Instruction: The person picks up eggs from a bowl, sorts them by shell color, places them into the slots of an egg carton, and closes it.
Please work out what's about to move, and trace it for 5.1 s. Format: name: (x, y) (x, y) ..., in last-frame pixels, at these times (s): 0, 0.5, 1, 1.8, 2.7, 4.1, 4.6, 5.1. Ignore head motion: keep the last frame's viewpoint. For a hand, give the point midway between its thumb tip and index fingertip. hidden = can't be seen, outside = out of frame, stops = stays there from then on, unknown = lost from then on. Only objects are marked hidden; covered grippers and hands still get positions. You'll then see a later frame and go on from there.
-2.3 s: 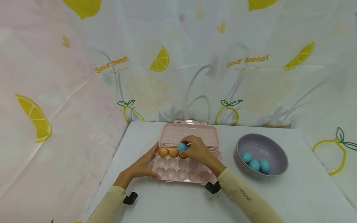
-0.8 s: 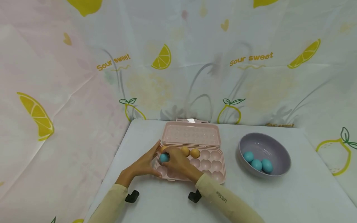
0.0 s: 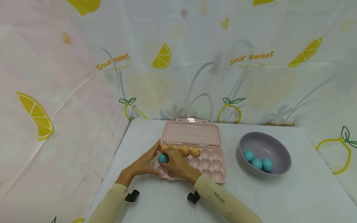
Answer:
right hand: (159, 158) (167, 150) (199, 136) (252, 154) (266, 160) (265, 162) stops

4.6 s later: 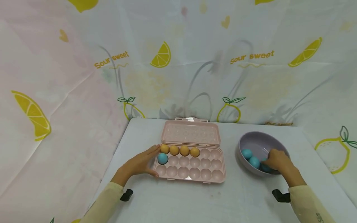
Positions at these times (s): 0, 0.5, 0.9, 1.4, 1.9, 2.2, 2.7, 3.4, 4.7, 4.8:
blue egg: (265, 166) (264, 164) (265, 164) (264, 164) (265, 164) (265, 163) (265, 164) (265, 164) (231, 136) (223, 137)
right hand: (264, 163) (264, 163) (265, 163) (265, 165) (265, 165) (265, 164) (264, 163) (265, 162) (227, 136) (220, 137)

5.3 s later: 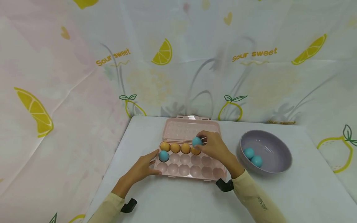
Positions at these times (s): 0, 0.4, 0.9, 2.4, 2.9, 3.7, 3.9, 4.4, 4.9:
blue egg: (197, 142) (181, 151) (174, 155) stops
blue egg: (257, 161) (257, 161) (257, 161) (257, 161) (257, 161) (257, 159) (258, 159) (262, 158) (262, 149)
right hand: (192, 144) (176, 152) (170, 157) (214, 138) (257, 154) (254, 161) (255, 161) (258, 159) (254, 148)

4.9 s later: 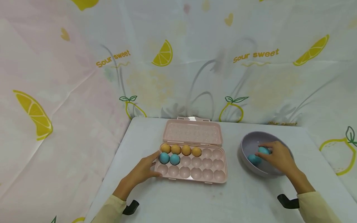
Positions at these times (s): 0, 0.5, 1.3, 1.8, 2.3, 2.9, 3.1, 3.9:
blue egg: (264, 151) (244, 146) (204, 147) (189, 156) (186, 159) stops
right hand: (255, 150) (236, 145) (198, 147) (183, 156) (182, 159) (181, 160) (182, 158) (233, 134)

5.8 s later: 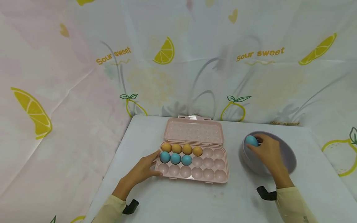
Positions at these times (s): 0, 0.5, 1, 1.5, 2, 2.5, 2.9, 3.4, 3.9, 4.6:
blue egg: (252, 141) (225, 140) (206, 149) (198, 159) (197, 160) stops
left hand: (158, 163) (158, 163) (158, 163) (158, 163) (158, 163) (158, 163) (156, 151) (155, 125) (157, 125) (159, 120)
right hand: (247, 141) (221, 140) (202, 151) (193, 159) (193, 161) (193, 162) (205, 141) (221, 124) (221, 127) (221, 121)

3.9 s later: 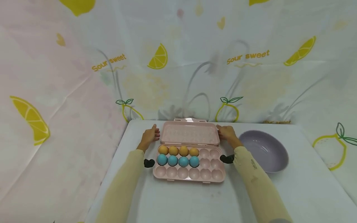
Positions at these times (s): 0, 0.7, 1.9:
pink plastic egg carton: (189, 151) (190, 148) (190, 159)
left hand: (153, 128) (155, 123) (158, 141)
right hand: (215, 127) (216, 122) (215, 142)

